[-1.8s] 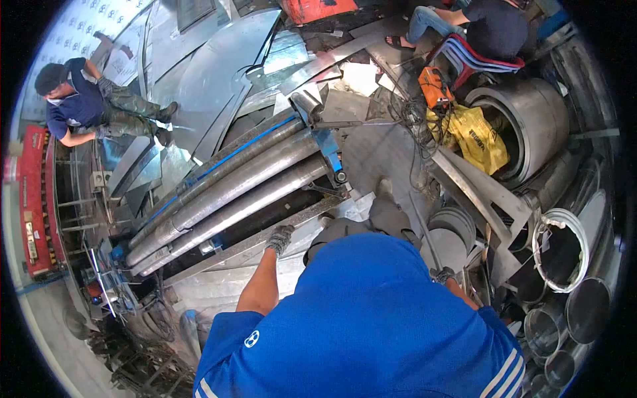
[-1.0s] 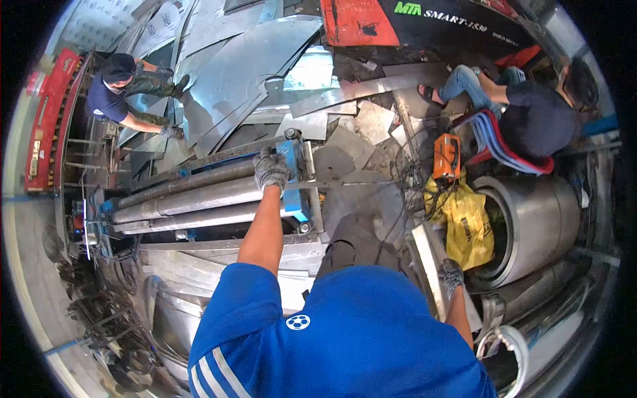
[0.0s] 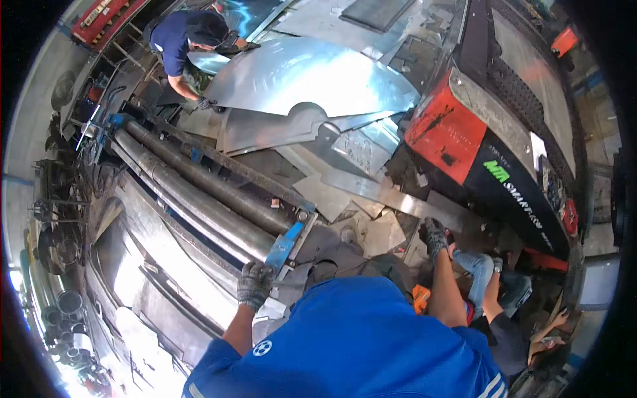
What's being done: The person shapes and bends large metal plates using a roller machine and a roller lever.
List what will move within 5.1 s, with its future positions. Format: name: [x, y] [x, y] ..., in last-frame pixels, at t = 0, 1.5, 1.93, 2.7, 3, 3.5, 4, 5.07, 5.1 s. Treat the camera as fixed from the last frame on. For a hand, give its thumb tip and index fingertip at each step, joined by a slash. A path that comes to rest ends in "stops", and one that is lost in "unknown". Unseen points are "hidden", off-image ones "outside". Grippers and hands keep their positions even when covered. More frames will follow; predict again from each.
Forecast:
large semicircular steel plate: [311, 76] [299, 122] [292, 128] [268, 83] [259, 77] [212, 93] [205, 115] [209, 138] [210, 138]
left hand: [268, 275]/[264, 267] [305, 120]/[314, 130] [301, 126]/[310, 126] [282, 138]/[280, 143] [283, 176]/[285, 181] [262, 163]/[265, 153] [253, 197]/[256, 190] stops
right hand: [422, 226]/[421, 226] [351, 106]/[356, 115] [346, 102]/[350, 112] [356, 102]/[345, 110] [341, 94]/[329, 101] [266, 107]/[264, 122] [242, 110]/[249, 118] [249, 143]/[254, 149] [249, 144]/[255, 149]

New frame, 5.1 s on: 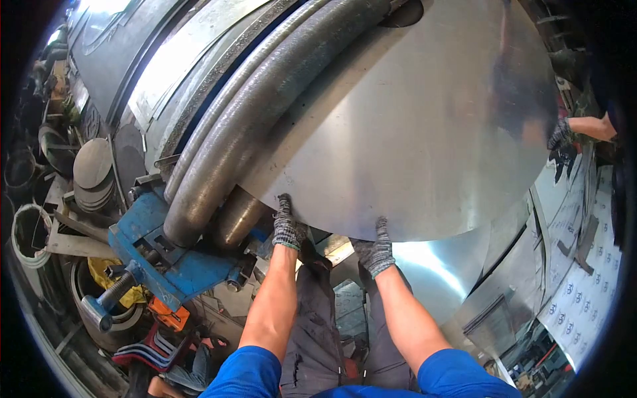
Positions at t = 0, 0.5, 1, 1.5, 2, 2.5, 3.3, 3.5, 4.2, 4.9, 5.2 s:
large semicircular steel plate: [426, 124] [413, 122] [406, 113] [389, 120] [382, 122] [386, 122] [398, 117] stops
long steel roller lever: hidden hidden hidden hidden hidden hidden hidden hidden [154, 265] [154, 265] [116, 291]
left hand: [285, 194]/[291, 195] [283, 194]/[287, 194] [280, 188]/[286, 194] [278, 189]/[276, 200] [280, 189]/[277, 197] [289, 196]/[280, 205] [266, 375]/[272, 368] [229, 382]/[242, 374] [196, 387]/[204, 384] [130, 351]/[135, 353] [96, 327]/[96, 318]
right hand: [381, 219]/[370, 215] [467, 214]/[449, 207] [461, 203]/[446, 202] [458, 204]/[442, 204] [452, 202]/[441, 210] [448, 197]/[436, 200] [356, 318]/[367, 300] [337, 327]/[351, 316] [175, 345]/[188, 339] [121, 250]/[138, 246] [85, 311]/[90, 309]

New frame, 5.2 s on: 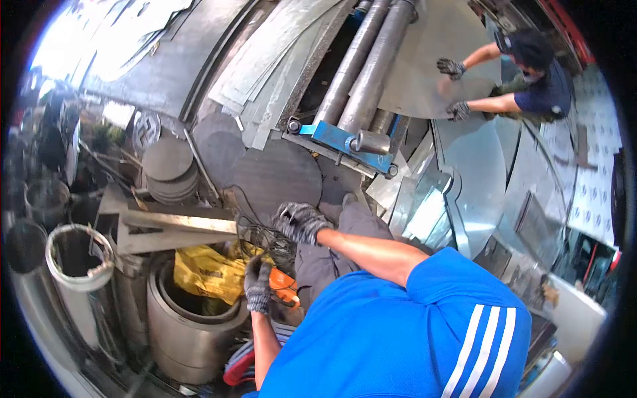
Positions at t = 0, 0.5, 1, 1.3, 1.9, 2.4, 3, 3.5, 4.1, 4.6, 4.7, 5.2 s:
long steel roller lever: [283, 219] [301, 235] [486, 161] [482, 234] [185, 140] [194, 156] [215, 162] [223, 179] [238, 201] [323, 255] [365, 264] [426, 260]
left hand: [267, 266]/[261, 258] [345, 217]/[342, 199] [455, 212]/[455, 195] [464, 231]/[467, 212] [167, 98]/[199, 100] [107, 120]/[111, 127] [143, 121]/[147, 124] [129, 166]/[127, 160] [256, 275]/[259, 247] [404, 350]/[427, 345] [419, 349]/[449, 342] [479, 334]/[488, 321]
right hand: [276, 221]/[283, 217] [349, 258]/[345, 233] [552, 192]/[538, 168] [585, 293]/[584, 260] [334, 172]/[320, 174] [279, 139]/[271, 140] [305, 149]/[298, 150] [294, 144]/[283, 145] [312, 156]/[302, 159] [382, 193]/[370, 194] [409, 230]/[396, 226] [453, 259]/[450, 247]

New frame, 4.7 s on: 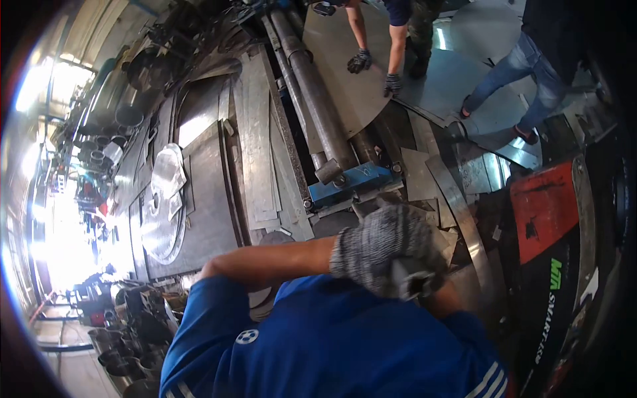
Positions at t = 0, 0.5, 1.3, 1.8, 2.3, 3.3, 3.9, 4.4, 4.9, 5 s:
long steel roller lever: [398, 254] [459, 197] [456, 194] [442, 208] [428, 215] [423, 148] [231, 245] [249, 251] [268, 248] [273, 247]
left hand: [410, 286]/[435, 259] [527, 219]/[531, 197] [353, 165]/[340, 156] [342, 165]/[338, 159] [337, 169]/[331, 163] [360, 150]/[351, 139] [130, 239]/[143, 228] [181, 272]/[185, 271] [215, 263]/[223, 261] [225, 261]/[231, 259]
right hand: [400, 202]/[389, 208] [458, 185]/[450, 178] [508, 179]/[504, 179] [490, 186]/[486, 187] [471, 189]/[467, 191] [410, 161]/[416, 157] [314, 247]/[316, 243] [302, 227]/[304, 225] [311, 224]/[313, 225] [312, 224]/[315, 225]

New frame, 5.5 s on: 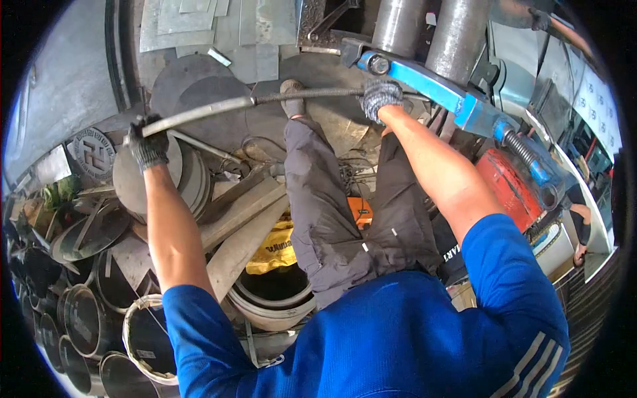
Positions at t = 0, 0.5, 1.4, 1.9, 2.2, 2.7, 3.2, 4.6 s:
long steel roller lever: [257, 100] [243, 112] [237, 150] [324, 234] [386, 263] [501, 345] [551, 343] [578, 257]
left hand: [129, 124]/[140, 119] [137, 141]/[129, 140] [57, 255]/[77, 268] unknown
right hand: [362, 96]/[370, 90] [366, 149]/[378, 105] [576, 194]/[570, 169] [590, 214]/[578, 196] [593, 221]/[584, 202] [522, 358]/[561, 339] [528, 349]/[543, 333] [572, 219]/[580, 219]

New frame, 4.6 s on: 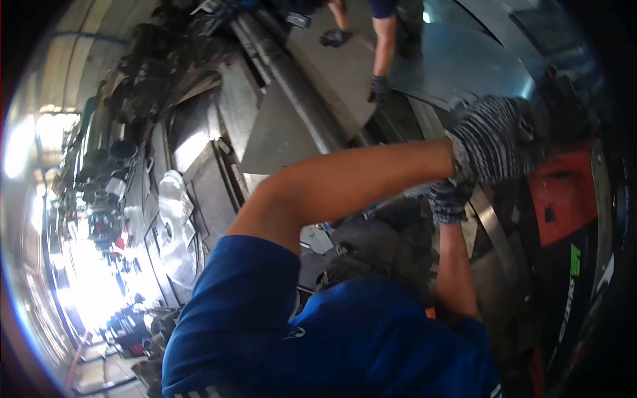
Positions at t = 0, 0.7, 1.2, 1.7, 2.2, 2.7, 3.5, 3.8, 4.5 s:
long steel roller lever: [473, 164] [492, 158] [430, 223] [439, 176] [445, 173] [457, 178] [467, 168] [460, 172] [455, 179]
left hand: [535, 160]/[530, 130] [551, 145]/[545, 115] [371, 205]/[372, 195] [362, 208]/[360, 205] [357, 212]/[355, 212] [354, 216]/[355, 213] [360, 208]/[361, 197] [358, 200]/[356, 193] [346, 210]/[340, 205]
right hand: [424, 167]/[438, 147] [450, 154]/[468, 137] [517, 203]/[540, 215] [520, 109]/[548, 129] [516, 108]/[546, 131] [528, 113]/[551, 133] [507, 112]/[514, 118] [497, 121]/[502, 122] [486, 137]/[487, 137]

